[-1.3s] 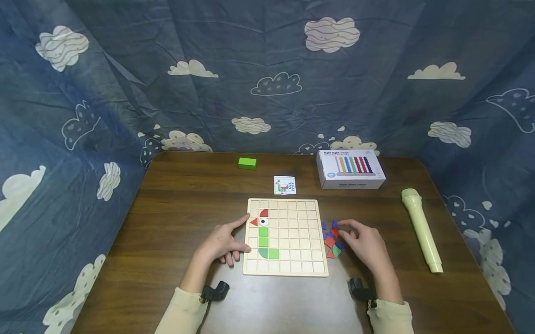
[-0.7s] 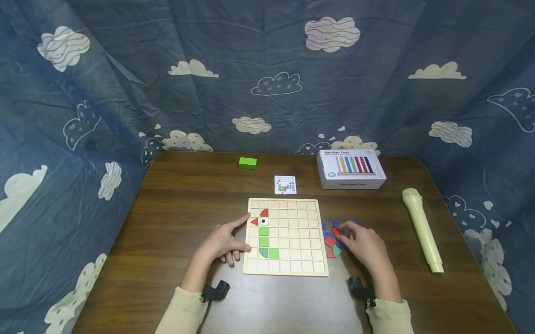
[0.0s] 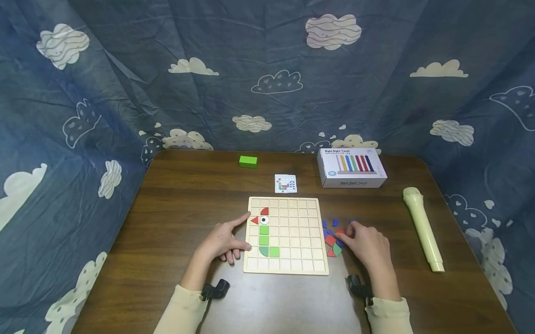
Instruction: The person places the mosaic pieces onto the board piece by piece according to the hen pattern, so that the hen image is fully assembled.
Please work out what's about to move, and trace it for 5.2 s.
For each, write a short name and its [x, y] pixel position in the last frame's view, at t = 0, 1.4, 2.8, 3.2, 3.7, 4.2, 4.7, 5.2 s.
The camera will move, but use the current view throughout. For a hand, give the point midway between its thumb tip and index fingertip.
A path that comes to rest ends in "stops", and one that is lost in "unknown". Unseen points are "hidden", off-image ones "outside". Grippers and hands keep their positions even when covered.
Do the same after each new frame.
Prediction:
red quarter-circle tile: [339, 233] [274, 240] stops
red square tile: [330, 240] [330, 240] [330, 240] [331, 240] [331, 239] [312, 234] [284, 240] [284, 241]
right hand: [349, 236] [281, 241] [285, 233] [334, 232] [338, 238] [320, 234] [292, 240] [291, 239]

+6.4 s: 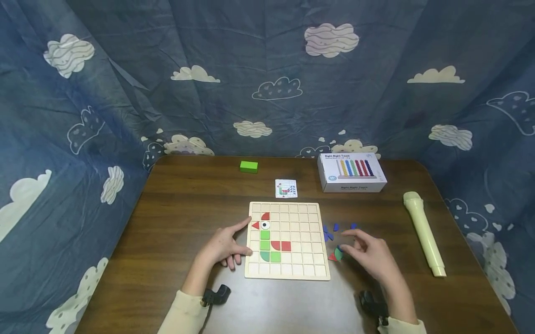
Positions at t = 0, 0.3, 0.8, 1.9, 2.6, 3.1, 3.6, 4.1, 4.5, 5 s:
red quarter-circle tile: [364, 252] [364, 252] [363, 253] [297, 245] stops
right hand: [347, 240] [366, 253] [366, 252] [301, 244] [301, 244] [308, 237] [349, 236] [344, 251] [344, 246] [343, 242]

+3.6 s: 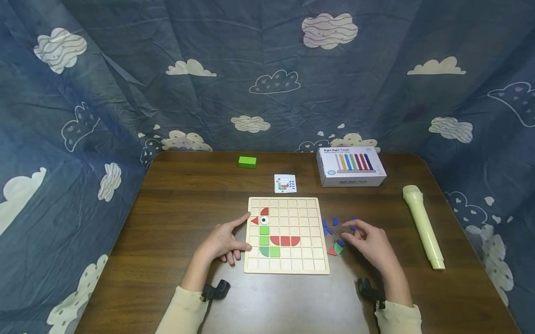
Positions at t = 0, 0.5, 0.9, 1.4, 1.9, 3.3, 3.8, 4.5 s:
green quarter-circle tile: [338, 249] [337, 247] [336, 242] [335, 240] [334, 239] [285, 251] stops
right hand: [348, 230] [343, 246] [343, 241] [342, 237] [339, 237] [290, 250] [290, 249] [337, 246]

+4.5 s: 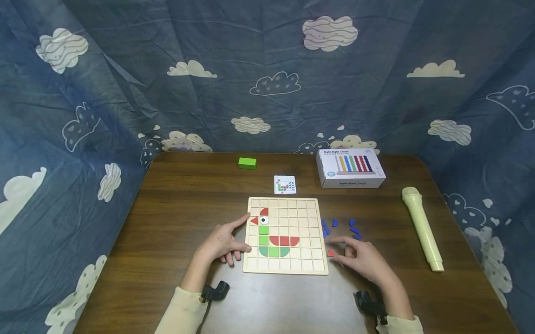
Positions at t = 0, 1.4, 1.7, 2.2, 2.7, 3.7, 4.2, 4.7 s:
red triangle tile: [331, 253] [272, 264] stops
right hand: [336, 248] [278, 262] stops

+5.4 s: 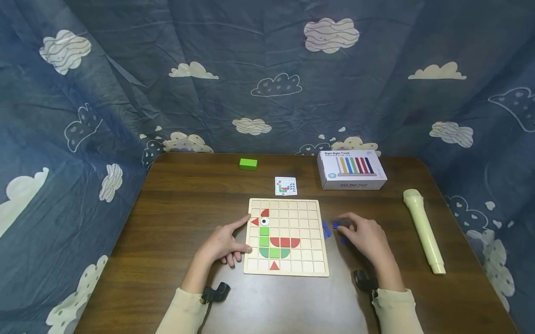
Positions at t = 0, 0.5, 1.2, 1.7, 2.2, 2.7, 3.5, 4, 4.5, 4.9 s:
blue semicircle tile: [336, 225] [336, 225] [336, 226] [307, 226] [296, 232] stops
right hand: [344, 222] [342, 223] [343, 224] [314, 226] [303, 230] [301, 230] [338, 229] [338, 231] stops

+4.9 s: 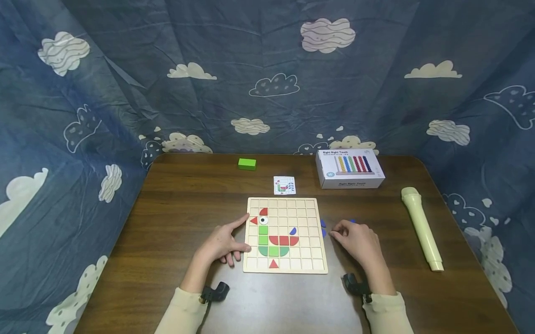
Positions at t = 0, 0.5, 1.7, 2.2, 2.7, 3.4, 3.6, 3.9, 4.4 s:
blue semicircle tile: [333, 232] [339, 234] [304, 221] stops
right hand: [340, 231] [350, 225] [312, 220] [311, 220] [310, 220] [340, 221] [331, 231] stops

